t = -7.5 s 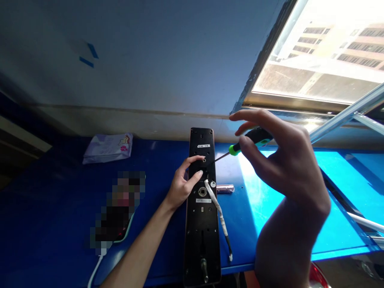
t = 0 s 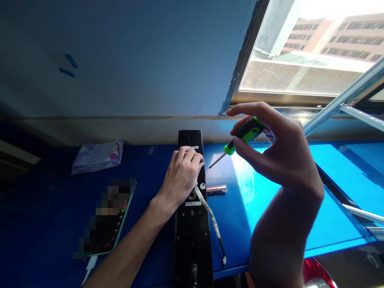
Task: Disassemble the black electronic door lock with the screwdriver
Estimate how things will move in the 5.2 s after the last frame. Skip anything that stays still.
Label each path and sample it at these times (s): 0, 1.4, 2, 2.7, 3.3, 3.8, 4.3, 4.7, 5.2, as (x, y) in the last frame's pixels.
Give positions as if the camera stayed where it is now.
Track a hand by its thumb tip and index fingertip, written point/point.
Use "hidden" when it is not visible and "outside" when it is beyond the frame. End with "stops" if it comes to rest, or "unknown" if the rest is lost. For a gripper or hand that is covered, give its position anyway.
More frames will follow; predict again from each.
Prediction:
green and black screwdriver: (236, 142) (276, 161) (274, 162) (275, 162) (256, 158) (214, 164) (211, 182) (213, 177) (220, 171)
small black screw: hidden hidden hidden (238, 187) (234, 189) (231, 192) stops
left hand: (202, 163)/(204, 162) (226, 180)/(231, 182) (230, 180)/(237, 184) (231, 185)/(241, 189) (190, 168)/(198, 167) (195, 193)/(204, 183) (208, 207)/(204, 183) (207, 201)/(204, 178) (209, 197)/(202, 169)
right hand: (234, 139)/(221, 118) (272, 159)/(262, 140) (272, 157)/(261, 140) (269, 158)/(261, 141) (253, 158)/(248, 135) (208, 165)/(206, 154) (201, 177)/(209, 185) (203, 166)/(188, 150) (202, 166)/(205, 161)

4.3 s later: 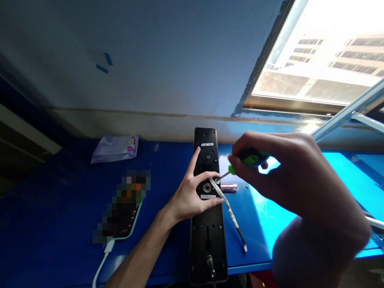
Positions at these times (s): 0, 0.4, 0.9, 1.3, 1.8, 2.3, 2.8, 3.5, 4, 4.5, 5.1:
green and black screwdriver: (240, 164) (242, 160) (247, 157) (246, 155) (247, 153) stops
left hand: (222, 200)/(218, 178) (221, 194)/(218, 172) (222, 191)/(215, 164) (222, 194)/(215, 162) (221, 190)/(216, 163) stops
right hand: (231, 159)/(238, 168) (233, 149)/(218, 135) (231, 150)/(231, 149) (232, 149)/(234, 148) (234, 146)/(231, 142) (235, 151)/(231, 140) (240, 149)/(233, 138) (234, 146)/(237, 151) (239, 149)/(237, 145) stops

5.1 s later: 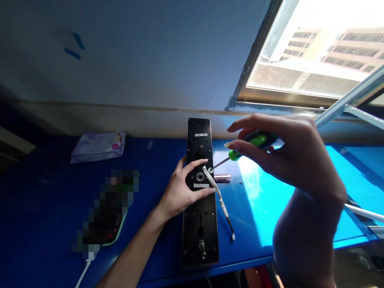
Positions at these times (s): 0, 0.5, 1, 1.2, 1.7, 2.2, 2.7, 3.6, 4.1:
left hand: (214, 189)/(208, 161) (214, 189)/(208, 161) (214, 189)/(208, 161) (214, 190)/(208, 161) (214, 189)/(208, 161) (214, 189)/(208, 161) (215, 188)/(208, 161) (209, 183)/(206, 161) (202, 174)/(205, 166)
right hand: (229, 148)/(229, 139) (230, 149)/(228, 141) (229, 145)/(227, 135) (234, 145)/(224, 131) (236, 146)/(225, 131) (238, 147)/(227, 138) (238, 146)/(227, 136) (240, 145)/(229, 128) (239, 148)/(230, 135)

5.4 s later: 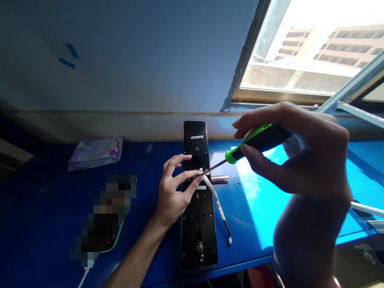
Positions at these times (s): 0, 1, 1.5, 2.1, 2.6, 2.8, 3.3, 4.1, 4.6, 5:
green and black screwdriver: (244, 150) (282, 157) (284, 156) (276, 158) (255, 151) (222, 157) (188, 164) (194, 170) (189, 177) (198, 171)
left hand: (200, 175)/(202, 173) (234, 177)/(239, 183) (235, 178)/(241, 182) (229, 175)/(233, 172) (176, 171)/(184, 165) (181, 187)/(188, 175) (187, 191)/(191, 177) (196, 193)/(192, 175) stops
right hand: (240, 154)/(232, 137) (278, 156)/(267, 141) (280, 155)/(270, 141) (268, 159)/(257, 142) (250, 151)/(253, 111) (215, 162)/(211, 130) (179, 171)/(174, 151) (189, 165)/(166, 148) (189, 173)/(144, 150) (184, 159)/(172, 155)

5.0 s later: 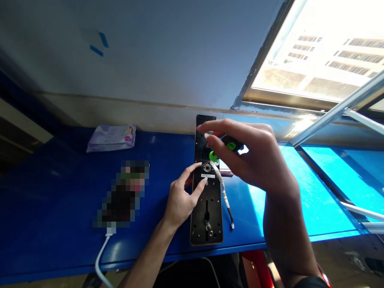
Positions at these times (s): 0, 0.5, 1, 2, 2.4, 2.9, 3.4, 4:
green and black screwdriver: (221, 152) (225, 150) (223, 152) (229, 146) stops
right hand: (210, 140)/(198, 137) (216, 138)/(206, 138) (209, 139)/(204, 142) (215, 140)/(214, 138) (232, 146)/(211, 125) (227, 135)/(214, 122) (217, 137)/(212, 128) (217, 138)/(213, 127)

